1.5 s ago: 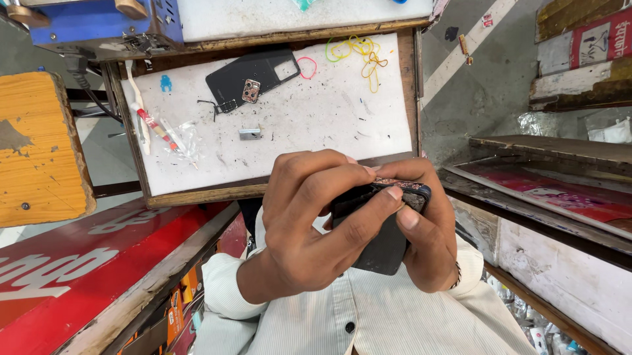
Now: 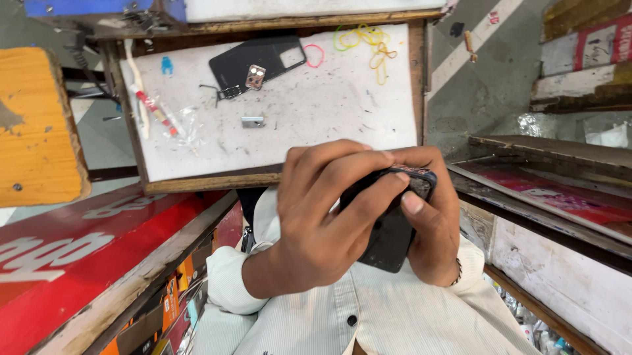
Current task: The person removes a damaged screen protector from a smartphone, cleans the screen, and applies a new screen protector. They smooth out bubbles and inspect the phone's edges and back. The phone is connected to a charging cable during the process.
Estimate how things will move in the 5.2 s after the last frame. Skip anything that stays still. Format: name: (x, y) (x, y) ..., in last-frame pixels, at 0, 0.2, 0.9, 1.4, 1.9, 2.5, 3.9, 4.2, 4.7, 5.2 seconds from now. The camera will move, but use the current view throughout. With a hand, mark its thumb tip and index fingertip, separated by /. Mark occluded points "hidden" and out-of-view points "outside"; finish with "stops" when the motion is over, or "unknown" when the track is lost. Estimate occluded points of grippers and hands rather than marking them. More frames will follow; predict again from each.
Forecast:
black smartphone with cracked screen: (391, 221) (383, 202) (372, 187) (374, 184) (373, 185) (371, 187) (373, 228) (377, 235) stops
small metal razor blade: (254, 121) (254, 121) (246, 121) (256, 131) (258, 132) (261, 136) (357, 194) (376, 202) stops
left hand: (387, 201)/(396, 176) (343, 177)/(343, 166) (256, 125)/(250, 113) (243, 118)/(243, 115) (258, 133)/(253, 124) (256, 141)/(255, 137) (337, 197)/(335, 187) (367, 211)/(366, 196) stops
right hand: (413, 197)/(392, 167) (408, 167)/(390, 149) (389, 154)/(372, 132) (391, 150)/(372, 133) (390, 148)/(372, 130) (385, 150)/(367, 134) (390, 204)/(370, 185) (403, 216)/(379, 195) (399, 215)/(383, 198) (403, 218)/(381, 193)

